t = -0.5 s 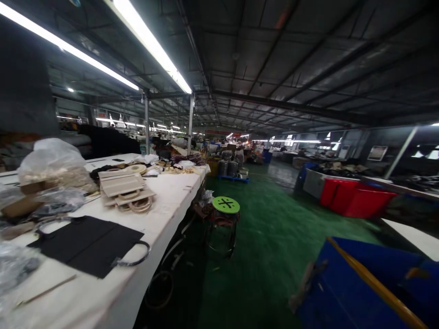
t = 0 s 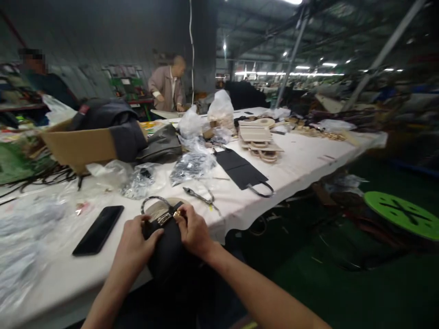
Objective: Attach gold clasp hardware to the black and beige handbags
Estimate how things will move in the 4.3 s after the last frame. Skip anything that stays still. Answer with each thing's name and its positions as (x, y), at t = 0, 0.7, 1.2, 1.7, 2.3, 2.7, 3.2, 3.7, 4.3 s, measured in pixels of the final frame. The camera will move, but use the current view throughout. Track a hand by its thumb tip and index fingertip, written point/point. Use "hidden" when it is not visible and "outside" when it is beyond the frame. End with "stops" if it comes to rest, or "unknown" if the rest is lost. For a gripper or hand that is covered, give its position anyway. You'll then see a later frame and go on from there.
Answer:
black handbag with loop handle: (167, 249) (166, 249) (165, 243) (174, 241) (173, 243) (174, 243) (176, 242) stops
gold clasp: (177, 215) (174, 219) (175, 214) (170, 208) (170, 215) (171, 216) (174, 217) hidden hidden
left hand: (162, 227)/(152, 220) (161, 230)/(156, 226) (154, 223)/(142, 229) (159, 224)/(158, 214) (161, 226)/(161, 217) stops
right hand: (177, 218)/(176, 213) (175, 224)/(173, 218) (174, 214)/(172, 209) (169, 212)/(168, 210) (173, 218)/(167, 215) (178, 216)/(166, 218) (177, 218)/(172, 220) (172, 222)/(170, 224) (172, 224)/(173, 225)

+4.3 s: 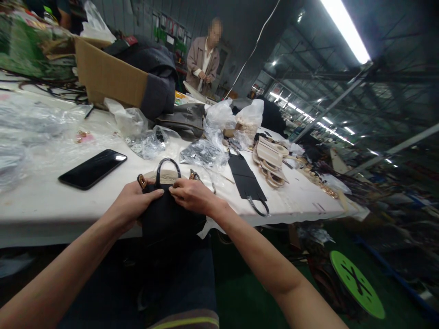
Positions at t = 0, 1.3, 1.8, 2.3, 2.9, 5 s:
black handbag with loop handle: (171, 218) (174, 221) (191, 211) (180, 213) (174, 215) hidden
right hand: (172, 196)/(172, 197) (179, 195)/(178, 185) (181, 193)/(181, 182) (175, 193)/(172, 184) (174, 192)/(171, 182) (221, 189)/(219, 190)

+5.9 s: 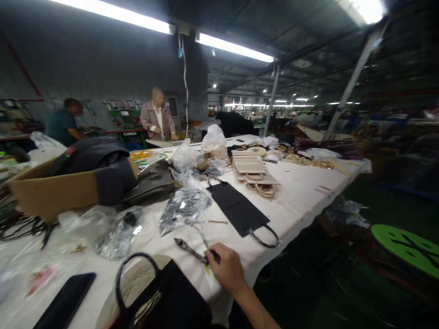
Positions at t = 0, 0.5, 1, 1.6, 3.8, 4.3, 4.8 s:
gold clasp: hidden (147, 310) (142, 318) (141, 318) hidden hidden (136, 293)
right hand: (209, 253)/(208, 257) (204, 257)/(207, 258) stops

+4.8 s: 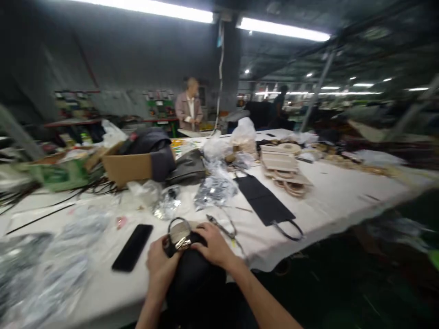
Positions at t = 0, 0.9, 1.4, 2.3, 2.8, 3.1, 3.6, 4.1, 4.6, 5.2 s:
black handbag with loop handle: (192, 270) (190, 273) (190, 272) (185, 270) (181, 279) (179, 285) (175, 295) (177, 289) (171, 292) (178, 287)
gold clasp: (182, 243) (180, 249) (177, 251) hidden hidden hidden hidden hidden hidden hidden
white tissue paper packet of hardware: (79, 228) (79, 228) (79, 228) (79, 228) (79, 228) (79, 228) (79, 230) (71, 236) (69, 240) (78, 231)
right hand: (189, 248)/(189, 233) (188, 246)/(188, 235) (160, 243)/(156, 229) (66, 298)/(62, 295) (55, 290)/(47, 299) (58, 291)/(48, 290) (82, 240)/(89, 225) (70, 240)/(81, 243) (71, 246)/(74, 237) (74, 241)/(82, 233)

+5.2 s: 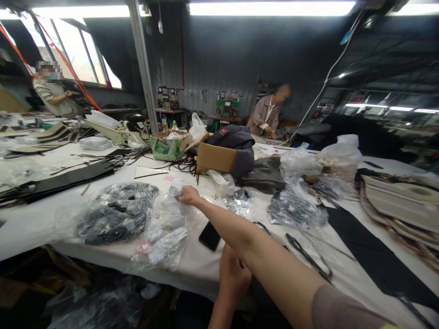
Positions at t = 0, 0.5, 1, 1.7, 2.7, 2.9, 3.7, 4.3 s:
black handbag with loop handle: (269, 293) (274, 292) (278, 299) stops
white tissue paper packet of hardware: (176, 192) (207, 173) (260, 239) (258, 232) (254, 237) (259, 239) (261, 246) (251, 232)
right hand: (178, 199)/(181, 195) (202, 177)/(206, 173) (262, 240)/(265, 233) (270, 249)/(267, 222) (284, 236)/(272, 232) (282, 238)/(269, 227) (295, 247)/(277, 237) (271, 235)/(276, 222)

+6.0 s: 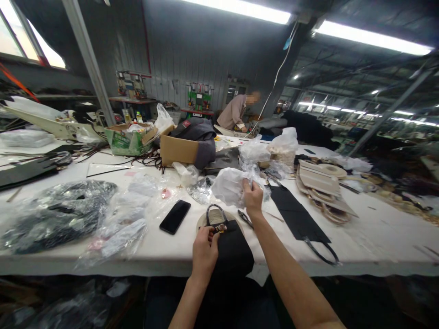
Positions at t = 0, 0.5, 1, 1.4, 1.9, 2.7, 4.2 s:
black handbag with loop handle: (232, 249) (233, 253) (221, 254) stops
white tissue paper packet of hardware: (230, 186) (175, 175) (187, 175) (196, 181) (202, 199) (204, 234) (168, 187)
left hand: (216, 234)/(217, 232) (216, 240)/(219, 239) (198, 206)/(198, 208) (203, 198)/(204, 205) (162, 233)/(154, 218) (170, 195)/(169, 197) unknown
right hand: (245, 179)/(242, 183) (177, 168)/(179, 164) (201, 164)/(203, 168) (211, 172)/(213, 174) (218, 183)/(213, 183) (187, 213)/(188, 209) (172, 195)/(176, 191)

